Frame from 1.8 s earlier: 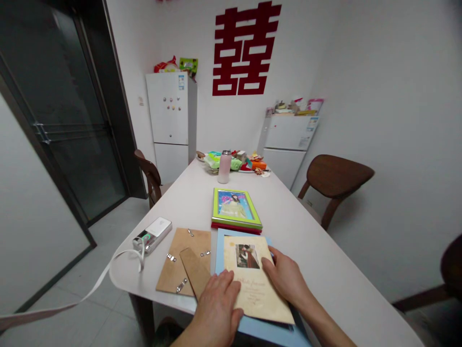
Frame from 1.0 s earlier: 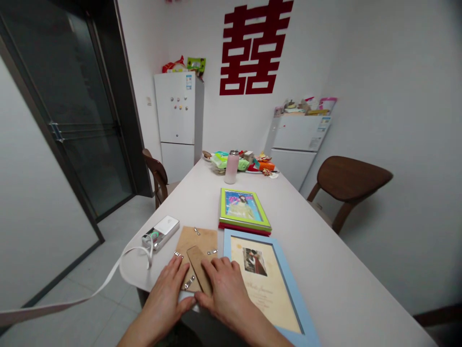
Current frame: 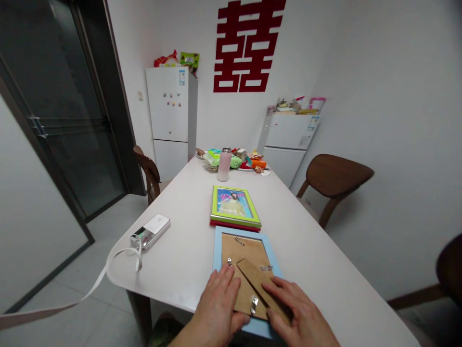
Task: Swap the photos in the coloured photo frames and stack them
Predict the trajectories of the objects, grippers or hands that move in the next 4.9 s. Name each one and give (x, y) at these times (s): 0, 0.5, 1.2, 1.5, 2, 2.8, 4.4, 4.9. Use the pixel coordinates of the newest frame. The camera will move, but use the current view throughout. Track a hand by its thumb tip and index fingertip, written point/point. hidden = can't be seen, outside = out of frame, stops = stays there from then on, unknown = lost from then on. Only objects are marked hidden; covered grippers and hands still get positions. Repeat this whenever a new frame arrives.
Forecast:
light blue photo frame: (247, 278) (246, 277) (246, 277) (249, 275) (247, 276) (247, 279) (337, 273) (323, 267)
left hand: (242, 322)/(241, 281) (244, 324)/(237, 282) (245, 334)/(237, 283) (244, 332)/(235, 284) (247, 334)/(236, 283) (248, 340)/(236, 288) (318, 335)/(288, 275) (298, 295)/(294, 262)
right hand: (271, 307)/(260, 285) (263, 281)/(258, 265) (260, 287)/(253, 269) (254, 322)/(239, 306) (239, 275)/(228, 264) (237, 250)/(231, 245) unknown

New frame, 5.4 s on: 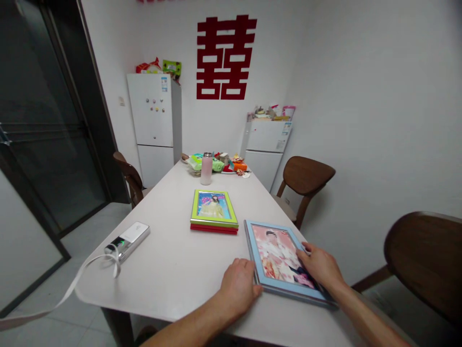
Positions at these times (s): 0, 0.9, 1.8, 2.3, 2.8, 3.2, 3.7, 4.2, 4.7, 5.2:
lime green photo frame: (214, 207) (210, 228) (210, 288) (210, 285) (210, 284) (208, 279) (208, 280) (208, 279) (212, 279) (212, 278)
brown backing board of green frame: hidden hidden (209, 286) (209, 283) (209, 282) (206, 277) (206, 278) (206, 277) (210, 277) (210, 276)
left hand: (259, 287)/(257, 268) (198, 231)/(198, 226) (233, 340)/(237, 318) (232, 338)/(237, 314) (203, 344)/(205, 293) (196, 336)/(194, 285) (196, 331)/(194, 285) (197, 332)/(194, 285) (193, 299)/(187, 264) (193, 298)/(186, 263)
right hand: (297, 247)/(298, 241) (212, 238)/(214, 225) (231, 272)/(229, 258) (232, 269)/(228, 261) (219, 274)/(213, 265) (207, 306)/(200, 308) (199, 292)/(194, 287) (193, 256)/(193, 259) (203, 242)/(201, 240) (209, 264)/(208, 253)

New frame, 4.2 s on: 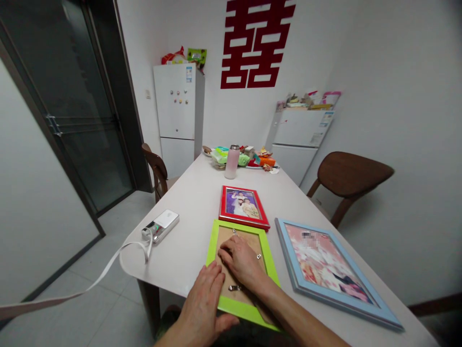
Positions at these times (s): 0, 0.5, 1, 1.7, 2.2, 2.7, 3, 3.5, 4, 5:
lime green photo frame: (243, 271) (245, 271) (247, 271) (251, 278) (251, 278) (251, 278) (249, 277) (257, 276) (259, 274) (254, 276)
brown backing board of green frame: (242, 269) (244, 269) (245, 268) (229, 259) (185, 254) (189, 257) (184, 254) stops
photo of woman in yellow dress with cream insert sheet: hidden hidden hidden (260, 242) (246, 265) (248, 272) (248, 274) (255, 273) (243, 245) (211, 260)
left hand: (232, 319)/(229, 275) (227, 288)/(219, 253) (228, 286)/(218, 253) (215, 248)/(217, 247) (177, 240)/(178, 245) (175, 247)/(176, 233) (206, 270)/(209, 250) (239, 288)/(232, 255) (241, 279)/(247, 246) (188, 265)/(190, 247)
right hand: (225, 247)/(224, 250) (234, 235)/(231, 232) (243, 257)/(241, 246) (242, 267)/(238, 250) (269, 264)/(267, 249) (268, 262)/(259, 247) (276, 255)/(276, 235) (276, 256)/(276, 236) (276, 249)/(281, 231) (252, 257)/(249, 243)

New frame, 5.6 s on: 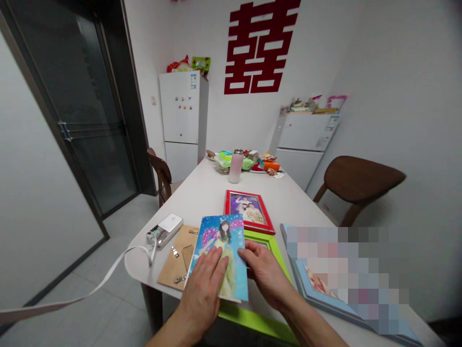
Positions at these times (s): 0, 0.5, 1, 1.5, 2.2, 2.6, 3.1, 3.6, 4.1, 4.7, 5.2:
brown backing board of green frame: (183, 257) (183, 257) (183, 257) (183, 257) (189, 261) (208, 265) (264, 280) (264, 277) (263, 276) stops
photo of woman in yellow dress with cream insert sheet: (219, 257) (249, 257) (259, 275) (254, 273) (260, 277) (260, 277) hidden hidden hidden hidden hidden
left hand: (215, 286)/(229, 259) (234, 260)/(235, 246) (239, 303)/(233, 267) (239, 307)/(238, 276) (174, 297)/(183, 262) (204, 297)/(201, 259) (251, 319)/(245, 283) (255, 333)/(245, 284) (253, 342)/(244, 285) (255, 342)/(245, 286) (255, 344)/(246, 291)
right hand: (237, 246)/(231, 245) (268, 250)/(263, 242) (269, 251)/(259, 244) (265, 252)/(268, 253) (195, 292)/(194, 260) (232, 292)/(220, 262) (283, 311)/(268, 284) (278, 277)/(271, 269) (280, 279)/(271, 272) (268, 325)/(252, 307) (243, 271)/(233, 266)

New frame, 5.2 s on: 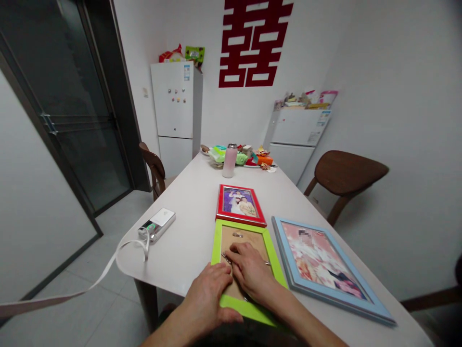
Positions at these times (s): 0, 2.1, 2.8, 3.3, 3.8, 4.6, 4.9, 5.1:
lime green photo frame: (247, 270) (291, 266) (331, 256) (330, 256) (324, 258) stops
brown backing board of green frame: (246, 267) (287, 260) hidden hidden hidden hidden hidden hidden
red frame with purple photo: (240, 203) (240, 203) (240, 203) (240, 203) (238, 219) (242, 273) (240, 272) (238, 272)
left hand: (244, 331)/(237, 282) (296, 320)/(277, 302) (309, 283)/(306, 257) (254, 245)/(244, 230) (226, 226)/(226, 227) (262, 329)/(276, 306) (265, 326)/(274, 309) (266, 326)/(271, 309)
right hand: (234, 262)/(225, 258) (270, 270)/(252, 269) (354, 253)/(353, 246) (280, 229)/(275, 219) (237, 242)/(234, 237) (270, 256)/(274, 236) (264, 268)/(262, 245) (265, 269)/(258, 254)

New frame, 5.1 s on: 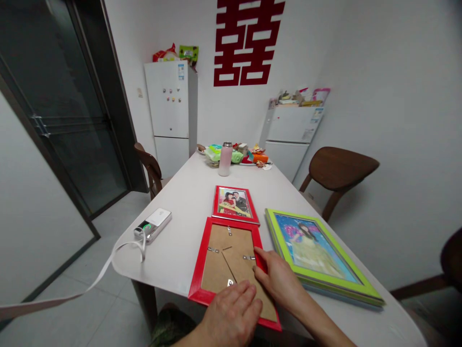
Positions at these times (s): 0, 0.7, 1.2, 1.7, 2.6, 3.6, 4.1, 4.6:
red frame with purple photo: (234, 269) (235, 268) (234, 267) (235, 268) (235, 264) (239, 265) (242, 265) (244, 265)
brown backing board of red frame: (234, 267) (235, 266) (232, 265) (233, 266) (234, 260) (179, 250) stops
cream insert sheet of red frame: hidden hidden hidden hidden hidden (236, 262) (242, 261) (237, 252)
left hand: (259, 319)/(264, 302) (230, 322)/(226, 270) (228, 324)/(218, 273) (230, 324)/(219, 276) (225, 304)/(220, 264) (167, 244)/(166, 231) (179, 250)/(182, 235) (260, 290)/(269, 265)
right hand: (259, 265)/(252, 250) (243, 269)/(235, 263) (226, 276)/(221, 276) (217, 241)/(218, 244) (241, 269)/(236, 249) (260, 261)/(255, 244) (264, 252)/(268, 233) (261, 247)/(267, 227)

